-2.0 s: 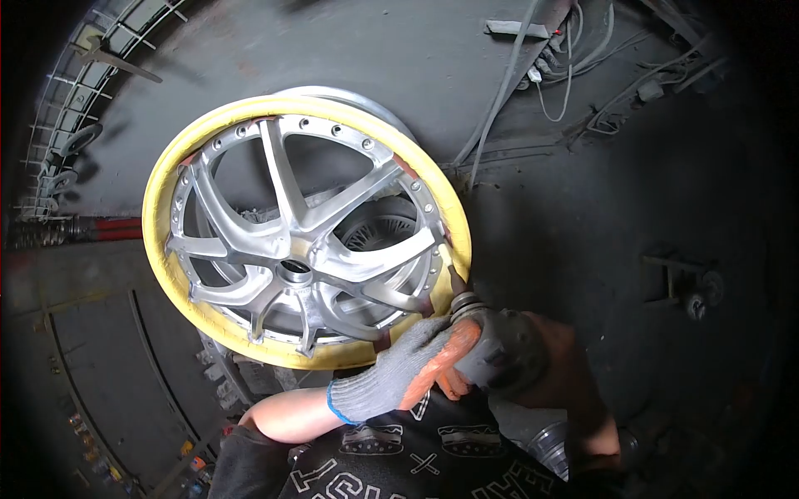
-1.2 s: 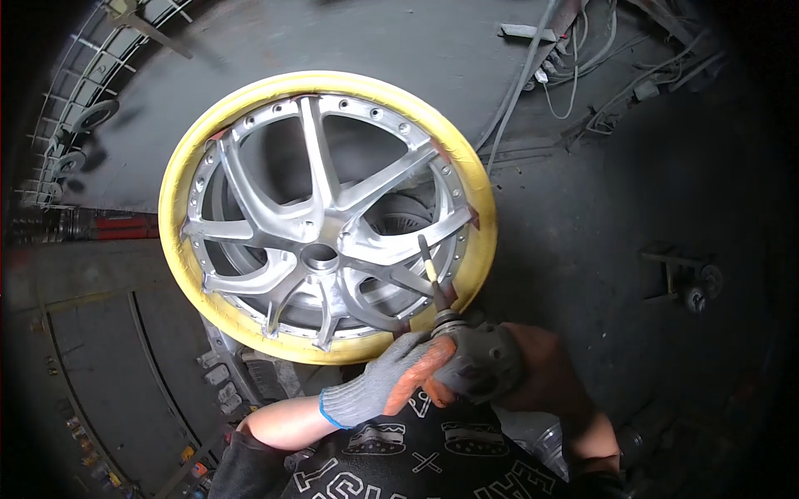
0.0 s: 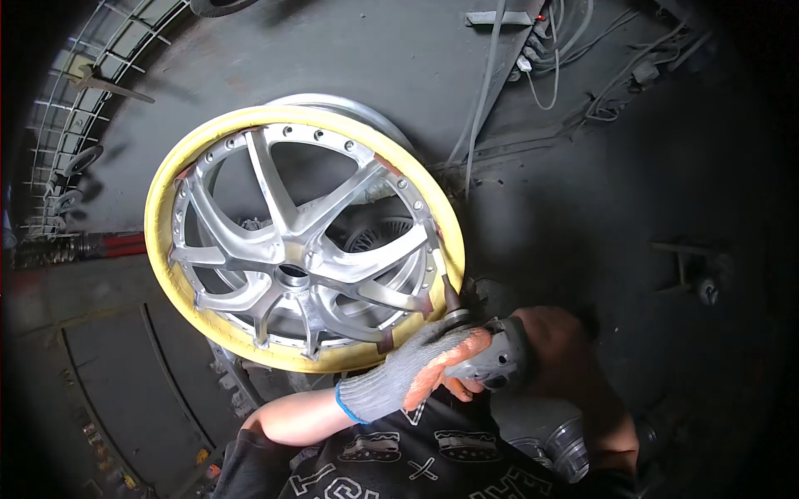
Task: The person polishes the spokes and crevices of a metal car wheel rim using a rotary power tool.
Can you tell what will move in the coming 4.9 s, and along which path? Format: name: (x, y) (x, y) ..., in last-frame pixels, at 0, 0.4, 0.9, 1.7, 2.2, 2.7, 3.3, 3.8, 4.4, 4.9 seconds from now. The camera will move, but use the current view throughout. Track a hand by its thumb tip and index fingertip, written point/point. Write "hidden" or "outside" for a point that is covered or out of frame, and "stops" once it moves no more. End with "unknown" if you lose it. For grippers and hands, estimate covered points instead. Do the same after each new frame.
grey angle grinder with polishing bit: (489, 356) (494, 350) (451, 380) (486, 354) (412, 391) (347, 393) (389, 393) (481, 358) (430, 389) (356, 397)
left hand: (469, 339)/(479, 350) (472, 342)/(480, 335) (431, 371)/(445, 371) (457, 345)/(467, 356) (384, 374)/(407, 373) (324, 365)/(348, 367) (364, 388)/(382, 360) (445, 336)/(457, 349) (390, 364)/(414, 382) (330, 377)/(351, 371)
right hand: (507, 363)/(516, 322) (514, 354)/(516, 316) (480, 378)/(474, 346) (508, 374)/(506, 319) (443, 409)/(441, 366) (372, 419)/(369, 379) (403, 419)/(409, 382) (506, 367)/(506, 325) (450, 392)/(447, 367) (373, 418)/(377, 383)

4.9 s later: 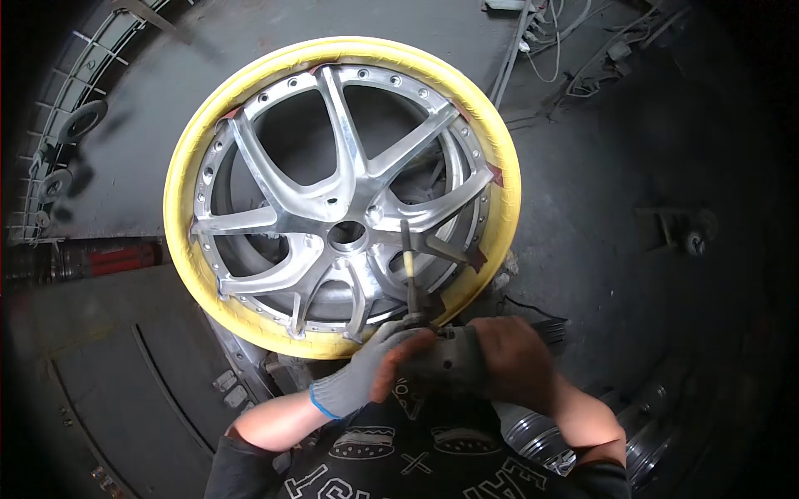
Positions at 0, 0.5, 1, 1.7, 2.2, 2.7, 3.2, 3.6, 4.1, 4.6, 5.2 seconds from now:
grey angle grinder with polishing bit: (444, 354) (452, 351) (562, 277) (532, 305) (463, 342) (429, 340) (553, 290) (581, 262) (569, 285) (564, 277) (523, 321)
left hand: (410, 339)/(426, 331) (410, 349)/(427, 333) (528, 277)/(530, 256) (507, 302)/(508, 275) (436, 315)/(456, 314) (410, 354)/(416, 316) (557, 338)/(562, 284) (593, 315)/(597, 262) (512, 295)/(531, 304) (511, 287)/(521, 300) (470, 314)/(494, 321)
right hand: (468, 371)/(473, 326) (475, 367)/(483, 319) (578, 306)/(580, 247) (555, 322)/(557, 276) (496, 367)/(503, 314) (470, 364)/(469, 309) (548, 326)/(556, 254) (587, 317)/(560, 252) (579, 266)/(558, 232) (569, 274)/(548, 240) (521, 331)/(521, 269)

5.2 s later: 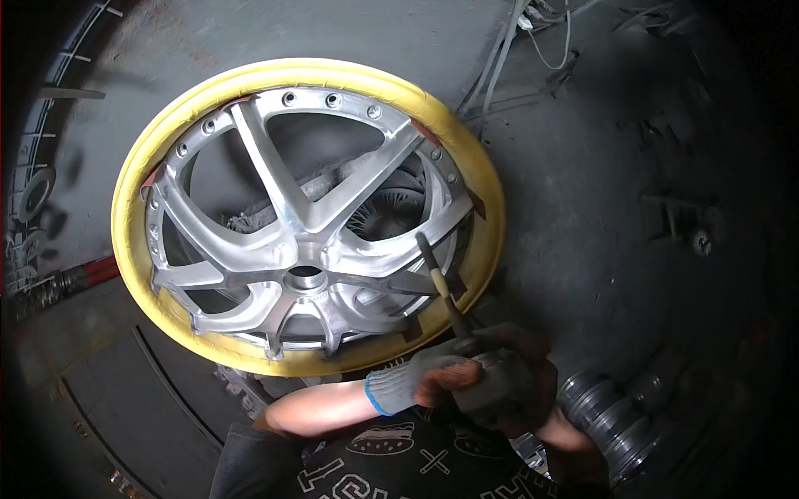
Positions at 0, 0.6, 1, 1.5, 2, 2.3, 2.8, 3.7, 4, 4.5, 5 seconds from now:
grey angle grinder with polishing bit: (492, 377) (429, 405) (389, 413) (338, 409) (350, 424) (464, 415) (532, 355) (516, 351) (494, 371) (447, 399) (403, 408)
left hand: (442, 350)/(468, 357) (410, 396)/(465, 371) (351, 399)/(446, 401) (299, 373)/(392, 402) (295, 417)/(408, 422) (425, 429)/(485, 404) (522, 334)/(552, 323) (482, 334)/(509, 320) (471, 349)/(500, 331) (433, 381)/(482, 352) (383, 397)/(444, 382)
right hand: (479, 407)/(488, 340) (418, 442)/(430, 370) (385, 435)/(413, 378) (344, 431)/(367, 378) (351, 447)/(382, 390) (460, 469)/(482, 366) (532, 411)/(529, 329) (535, 393)/(523, 303) (508, 410)/(502, 323) (448, 426)/(459, 355) (402, 442)/(422, 365)

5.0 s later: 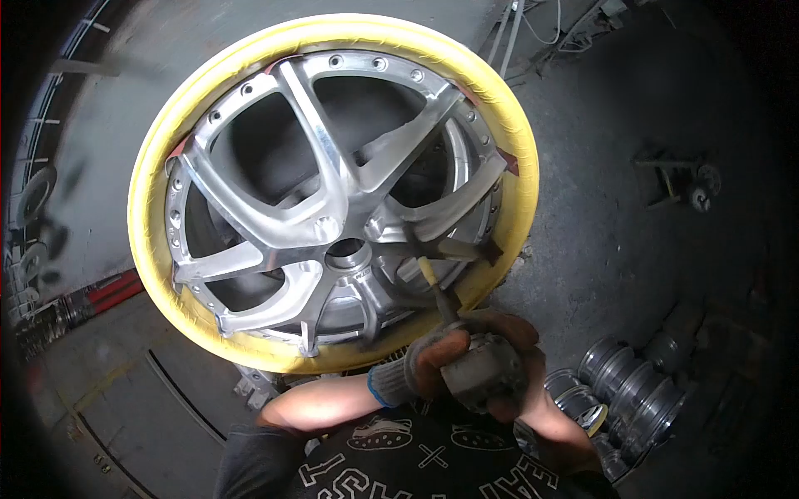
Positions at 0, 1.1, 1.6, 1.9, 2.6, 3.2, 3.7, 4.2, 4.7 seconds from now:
grey angle grinder with polishing bit: (477, 367) (574, 312) (590, 270) (592, 267) (527, 348) (456, 382) (407, 382) (554, 343) (585, 288)
left hand: (462, 354)/(511, 333) (584, 278)/(608, 271) (571, 239)/(599, 240) (577, 220)/(625, 238) (512, 305)/(566, 317) (439, 337)/(509, 361) (376, 340)/(454, 367) (546, 300)/(588, 315) (588, 255)/(610, 265)
right hand: (478, 407)/(486, 320) (612, 332)/(561, 291) (617, 278)/(586, 226) (617, 277)/(574, 235) (563, 360)/(522, 311) (495, 407)/(482, 339) (445, 414)/(435, 344) (607, 362)/(552, 313) (615, 300)/(595, 274)

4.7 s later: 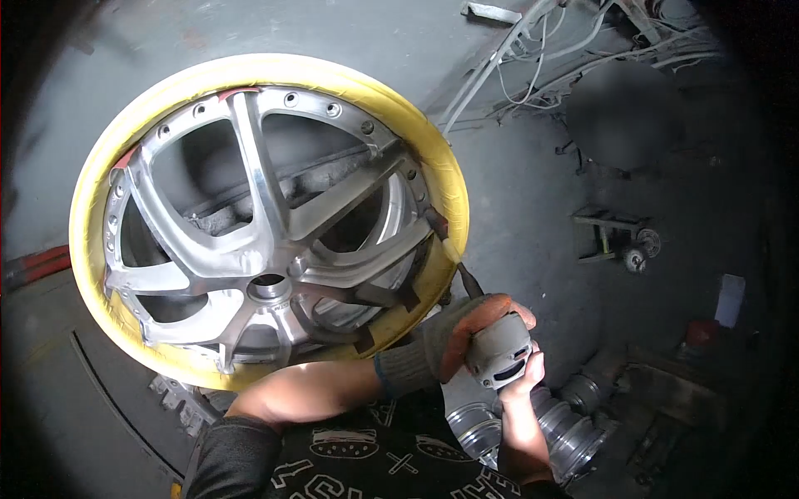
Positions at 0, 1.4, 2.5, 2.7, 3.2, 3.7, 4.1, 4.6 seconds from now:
grey angle grinder with polishing bit: (498, 347) (424, 407) (329, 422) (357, 428) (483, 368) (495, 342) (477, 364) (434, 399)
left hand: (502, 323)/(524, 332) (417, 389)/(456, 388) (313, 406)/(365, 414) (336, 415)/(401, 411) (493, 359)/(519, 341) (490, 338)/(500, 314) (453, 352)/(467, 334) (419, 376)/(441, 363)
right hand: (528, 359)/(511, 331) (469, 427)/(427, 371) (367, 450)/(350, 387) (401, 451)/(376, 387) (500, 371)/(481, 332) (521, 334)/(498, 303) (498, 358)/(476, 322) (469, 411)/(434, 354)

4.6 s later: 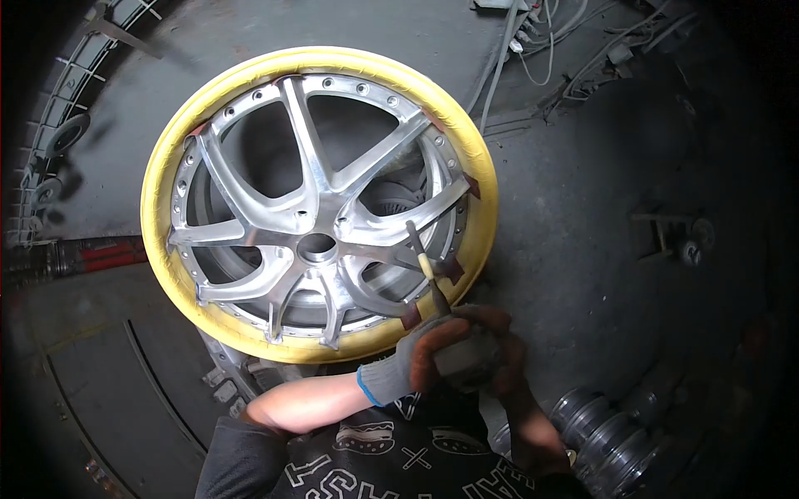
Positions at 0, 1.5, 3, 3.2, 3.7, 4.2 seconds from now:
grey angle grinder with polishing bit: (464, 354) (404, 374) (481, 332) (464, 342) (414, 358) (386, 353)
left hand: (448, 324)/(473, 316) (392, 365)/(431, 346) (442, 308)/(466, 345) (405, 334)/(434, 359) (388, 353)/(404, 336) (372, 364)/(384, 337)
right hand: (500, 367)/(469, 312) (413, 382)/(430, 343) (495, 366)/(496, 309) (476, 374)/(480, 321) (417, 384)/(430, 339) (396, 376)/(408, 337)

